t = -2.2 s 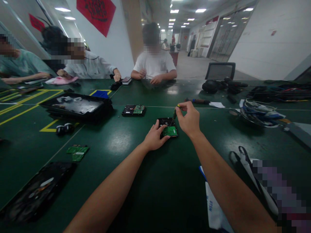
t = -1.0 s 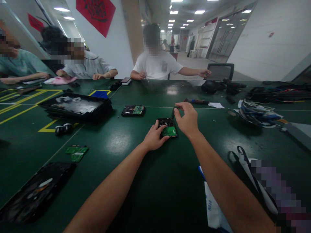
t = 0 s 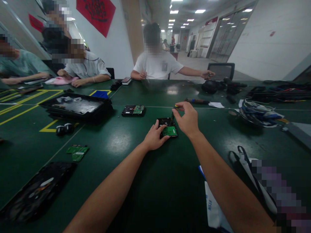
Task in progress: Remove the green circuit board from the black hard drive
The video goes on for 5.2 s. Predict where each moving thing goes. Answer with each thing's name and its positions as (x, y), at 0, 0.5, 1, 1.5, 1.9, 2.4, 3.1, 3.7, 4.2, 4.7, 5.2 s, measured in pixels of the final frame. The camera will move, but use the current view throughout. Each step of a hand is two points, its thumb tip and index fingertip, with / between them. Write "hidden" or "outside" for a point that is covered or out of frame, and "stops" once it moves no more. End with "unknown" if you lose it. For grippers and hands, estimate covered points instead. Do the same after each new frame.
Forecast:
yellow and black screwdriver: (173, 113) (173, 112) (175, 114) (179, 116) (181, 118) (186, 121) (189, 124) (190, 125) stops
left hand: (169, 136)/(166, 125) (168, 136)/(167, 126) (169, 137)/(166, 126) (171, 140)/(170, 128) (174, 142)/(172, 131) unknown
right hand: (175, 109)/(175, 105) (175, 109)/(174, 105) (176, 111)/(176, 108) (180, 112)/(181, 109) (181, 114)/(183, 112) (184, 123)/(188, 115) (188, 129)/(193, 117) (188, 131)/(196, 119) stops

